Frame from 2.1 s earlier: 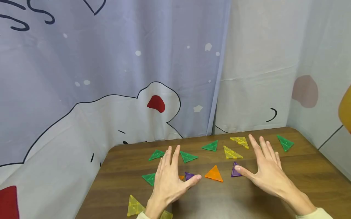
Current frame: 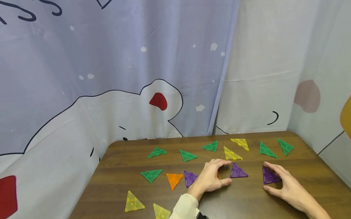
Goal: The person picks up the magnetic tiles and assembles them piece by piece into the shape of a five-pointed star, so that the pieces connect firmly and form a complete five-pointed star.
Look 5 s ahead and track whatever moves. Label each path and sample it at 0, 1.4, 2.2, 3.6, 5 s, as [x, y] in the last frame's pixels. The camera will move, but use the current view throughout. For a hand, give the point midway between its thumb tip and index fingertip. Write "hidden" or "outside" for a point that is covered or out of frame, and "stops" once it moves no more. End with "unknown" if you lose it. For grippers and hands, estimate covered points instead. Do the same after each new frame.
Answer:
purple triangular magnetic tile: [237, 172] [232, 175] stops
purple triangular magnetic tile: [269, 176] [268, 177] [261, 176] [247, 176] [243, 176]
left hand: [229, 170] [230, 178] [231, 175] stops
right hand: [259, 174] [259, 174] [248, 172] [238, 174] [233, 173]

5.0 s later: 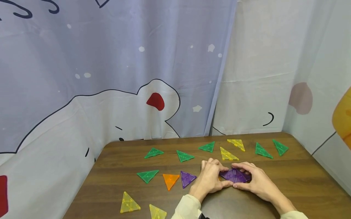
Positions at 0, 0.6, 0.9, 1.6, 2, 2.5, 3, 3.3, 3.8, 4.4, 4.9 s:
left hand: [228, 175] [216, 164] [205, 164] [209, 173] [210, 174] [209, 174] [210, 173] [210, 174] [212, 175] [213, 175] [194, 161]
right hand: [229, 173] [230, 173] [230, 173] [230, 170] [229, 169] [228, 172] [228, 171] [225, 172] [220, 173] stops

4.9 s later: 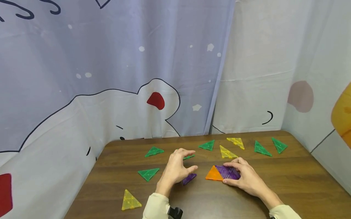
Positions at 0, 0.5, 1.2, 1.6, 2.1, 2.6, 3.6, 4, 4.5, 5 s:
purple triangular magnetic tile: [188, 179] [186, 177] [190, 181] [197, 187] [207, 191] [218, 194] [222, 193] [225, 195] [230, 190] [231, 187]
left hand: [194, 159] [185, 174] [190, 182] [196, 187] [207, 191] [217, 193] [209, 176] [214, 177] [211, 176] [211, 175]
right hand: [220, 171] [221, 169] [222, 169] [222, 168] [225, 169] [226, 169] [227, 171] [225, 175] [228, 174] [230, 173]

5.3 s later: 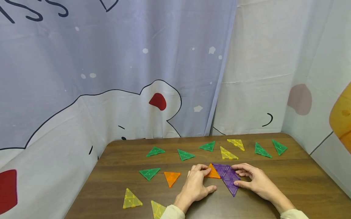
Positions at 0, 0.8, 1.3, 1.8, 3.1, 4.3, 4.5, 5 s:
purple triangular magnetic tile: [230, 173] [229, 175] [229, 174] [230, 174] hidden [223, 173] stops
orange triangular magnetic tile: [213, 173] [211, 173] [211, 173] [211, 173] hidden [205, 173] stops
orange triangular magnetic tile: [172, 178] [172, 178] [174, 178] [177, 184] [204, 184] stops
left hand: [211, 176] [173, 170] [171, 177] [173, 181] [198, 179] stops

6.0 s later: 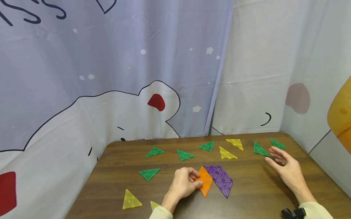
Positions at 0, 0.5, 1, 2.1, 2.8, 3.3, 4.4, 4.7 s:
green triangular magnetic tile: [278, 145] [278, 145] [278, 145] [278, 145] [278, 145] [277, 147] [269, 151] [271, 152]
left hand: [199, 178] [214, 154] [233, 151] [252, 152] [251, 155] [251, 155] [255, 154] [256, 155]
right hand: [265, 152] [272, 152] [274, 150] [276, 147] [276, 146] [275, 146] [268, 151] [268, 153]

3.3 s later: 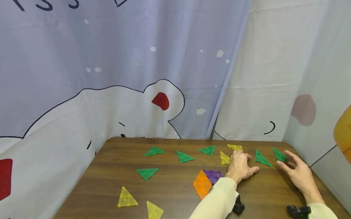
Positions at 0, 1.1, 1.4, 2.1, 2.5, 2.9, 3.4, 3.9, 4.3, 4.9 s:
green triangular magnetic tile: [261, 159] [265, 161] stops
green triangular magnetic tile: [280, 156] [272, 160] [274, 160] [273, 162] [273, 162] [275, 162] stops
left hand: [252, 162] [256, 162] [257, 163] [256, 164] [256, 163] [251, 159] [233, 147] [217, 149] [219, 153] [220, 159]
right hand: [277, 155] [269, 160] [270, 161] [269, 164] [269, 162] [270, 161] [268, 153] [254, 150] [249, 150] [240, 149]

